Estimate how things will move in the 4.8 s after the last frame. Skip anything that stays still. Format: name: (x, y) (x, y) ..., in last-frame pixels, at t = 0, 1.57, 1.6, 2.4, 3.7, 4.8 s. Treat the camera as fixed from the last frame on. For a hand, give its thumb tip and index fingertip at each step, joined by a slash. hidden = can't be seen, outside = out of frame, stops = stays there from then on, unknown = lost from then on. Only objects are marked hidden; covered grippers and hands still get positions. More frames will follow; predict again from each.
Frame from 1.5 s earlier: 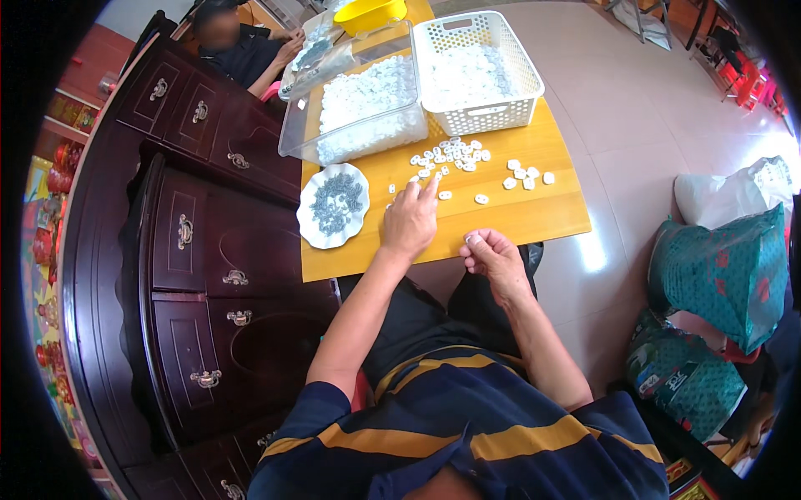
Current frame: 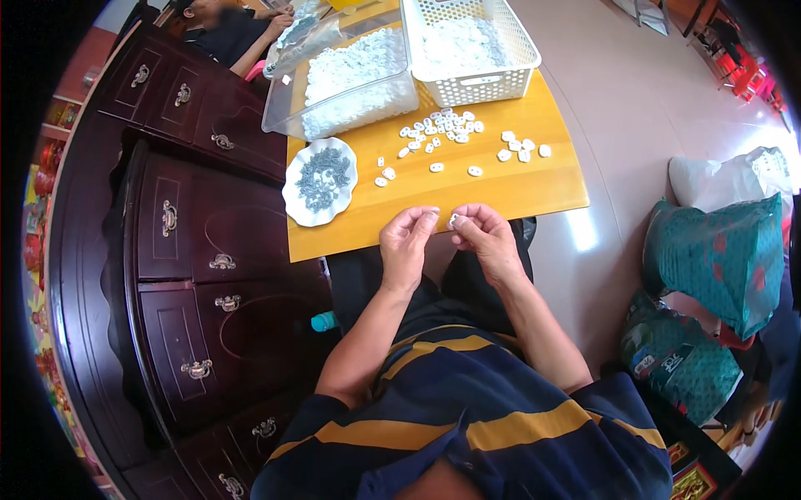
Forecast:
white oval plastic shell: (453, 221) (452, 218) (455, 216) (467, 209) (461, 215) (458, 215)
white oval plastic shell: (437, 167) (437, 167) (437, 167) hidden hidden (455, 210)
left hand: (431, 215)/(435, 212) (440, 215)/(441, 209) (438, 209)/(438, 201) (425, 177)/(426, 177) (443, 205)/(450, 199) (452, 210)/(454, 205)
right hand: (459, 216)/(456, 214) (457, 221)/(455, 217) (459, 219)/(457, 215) (470, 206)/(469, 202) (465, 212)/(463, 208) (462, 217)/(459, 215)

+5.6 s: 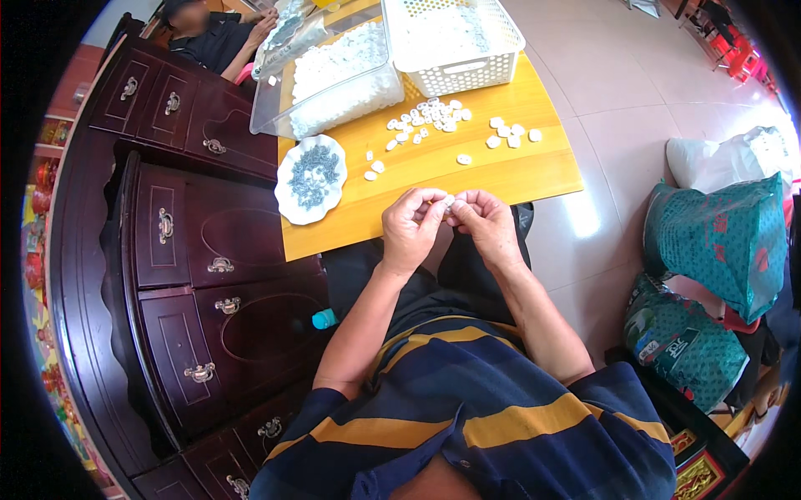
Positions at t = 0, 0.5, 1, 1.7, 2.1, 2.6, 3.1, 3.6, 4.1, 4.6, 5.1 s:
white oval plastic shell: (451, 204) (452, 202) (449, 206) (452, 207) (449, 210) (450, 209) (446, 212) (479, 180) (508, 153) stops
white oval plastic shell: (448, 201) (449, 199) (447, 205) (451, 206) (448, 210) (449, 209) (445, 212) (479, 181) (509, 153) stops
left hand: (442, 202)/(442, 197) (447, 205)/(447, 195) (447, 211)/(449, 192) (453, 207)/(455, 196) (454, 209)/(454, 199) (453, 210)/(451, 198) (452, 212)/(449, 196) (401, 190)/(384, 166) (401, 178)/(390, 158) (397, 171)/(394, 176) (412, 177)/(412, 177)
right hand: (456, 199)/(452, 203) (456, 200)/(453, 204) (456, 204)/(450, 208) (461, 200)/(450, 207) (459, 203)/(451, 213) (463, 205)/(452, 208) (463, 204)/(453, 211) (518, 161)/(523, 164) (514, 164)/(515, 160) (454, 189)/(455, 186) (432, 193)/(428, 191)

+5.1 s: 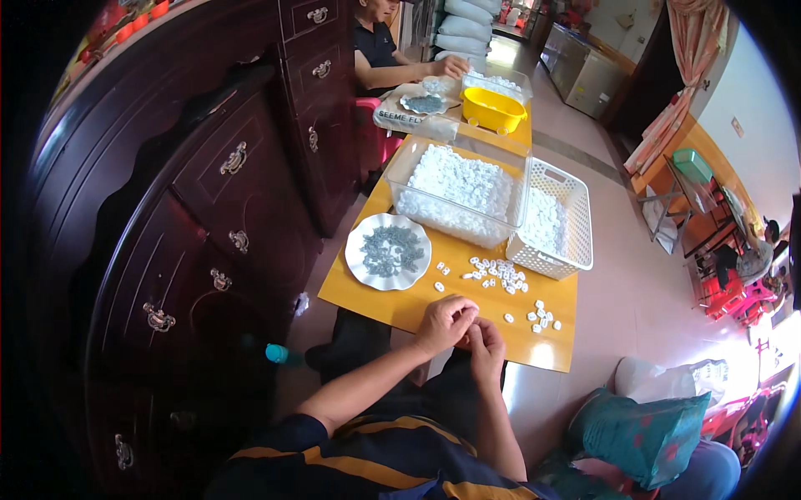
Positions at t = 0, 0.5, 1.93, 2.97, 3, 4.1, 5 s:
left hand: (472, 309)/(471, 308) (478, 322)/(476, 321) (461, 294)/(464, 276) (470, 279)/(467, 278) (470, 279)/(468, 278) (481, 332)/(476, 328) (474, 337)/(476, 333)
right hand: (473, 327)/(468, 322) (482, 329)/(474, 327) (500, 333)/(491, 337) unknown

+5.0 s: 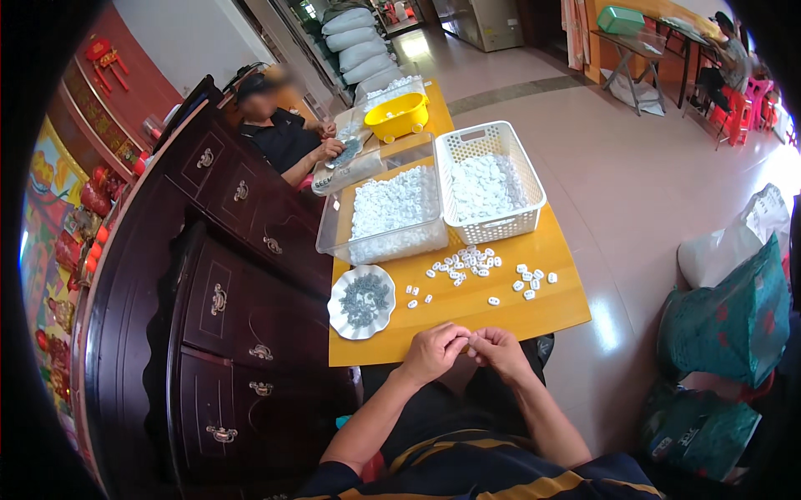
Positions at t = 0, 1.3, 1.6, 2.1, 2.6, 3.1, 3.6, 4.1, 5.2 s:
white oval plastic shell: (412, 304) (412, 304) (412, 304) (412, 304) (412, 304) (412, 304) (412, 304) (412, 304) (425, 317)
left hand: (464, 339)/(465, 335) (462, 314)/(462, 305) (461, 336)/(466, 331) (458, 334)/(459, 333) (457, 336)/(457, 335) (460, 335)/(461, 334) (460, 337)/(461, 336) (459, 336)/(461, 332) (421, 311)/(422, 308)
right hand: (472, 335)/(468, 343) (484, 323)/(480, 328) (473, 330)/(469, 337) (480, 325)/(474, 331) (473, 333)/(470, 328) stops

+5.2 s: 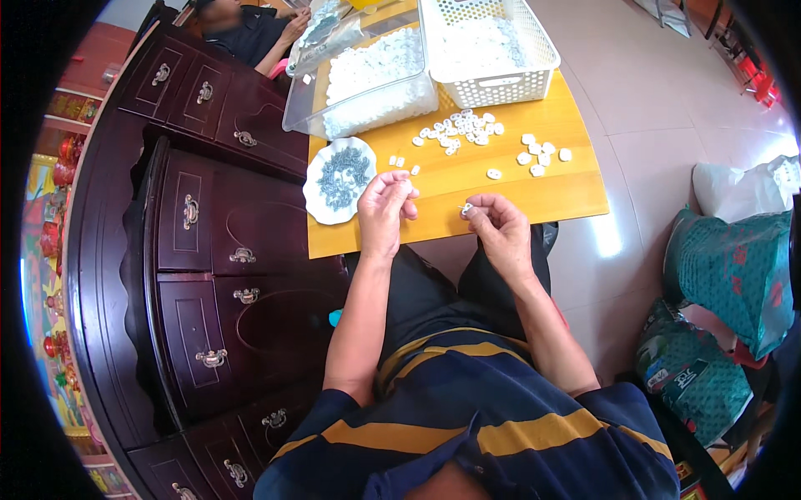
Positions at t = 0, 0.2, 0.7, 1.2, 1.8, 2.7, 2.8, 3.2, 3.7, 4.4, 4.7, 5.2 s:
white oval plastic shell: (412, 192) (418, 195) (434, 203) hidden hidden (431, 207) (434, 208) (449, 214) (450, 211) (450, 206) (451, 208) (457, 209)
left hand: (406, 185)/(408, 182) (417, 191)/(415, 182) (438, 208)/(435, 193) (421, 206)/(419, 201) (429, 206)/(435, 197) (429, 204)/(434, 196) (432, 205)/(436, 197) (447, 212)/(450, 205) (450, 215)/(453, 201) (446, 212)/(448, 199) (448, 211)/(449, 199) (452, 212)/(459, 202)

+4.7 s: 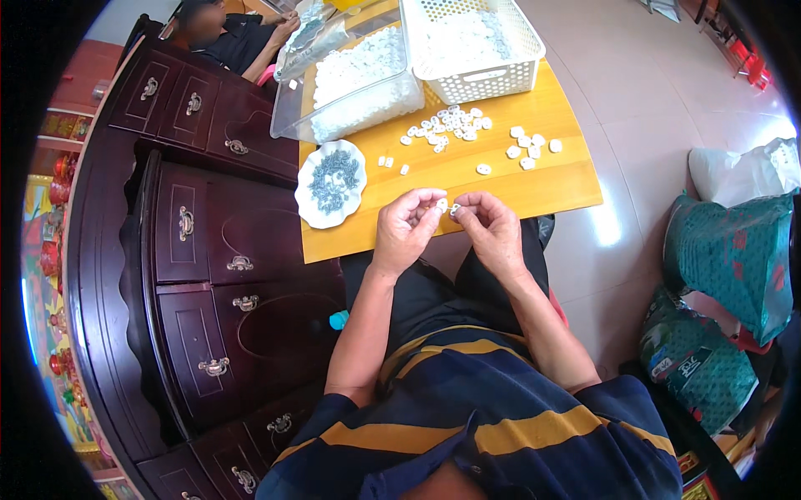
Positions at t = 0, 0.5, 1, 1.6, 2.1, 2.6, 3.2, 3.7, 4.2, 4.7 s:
white oval plastic shell: (456, 210) (452, 209) (455, 210) (454, 214) (462, 209) (512, 181) (530, 182) stops
white oval plastic shell: (442, 205) (449, 206) (454, 207) (454, 214) (462, 209) (512, 181) (530, 182) stops
left hand: (440, 208)/(440, 196) (444, 209)/(450, 199) (453, 217)/(448, 185) (456, 219)/(455, 200) (463, 213)/(465, 198) (462, 187)/(456, 161) (454, 175)/(450, 155) (431, 237)/(426, 217) (422, 241)/(423, 232) (422, 240)/(422, 237)
right hand: (459, 211)/(458, 206) (459, 211)/(458, 207) (461, 209)/(454, 211) (465, 205)/(455, 209) (473, 201)/(463, 207) (521, 177)/(520, 181) (539, 175)/(542, 169) (475, 166)/(475, 159) (412, 171)/(414, 164) (422, 172)/(429, 169)

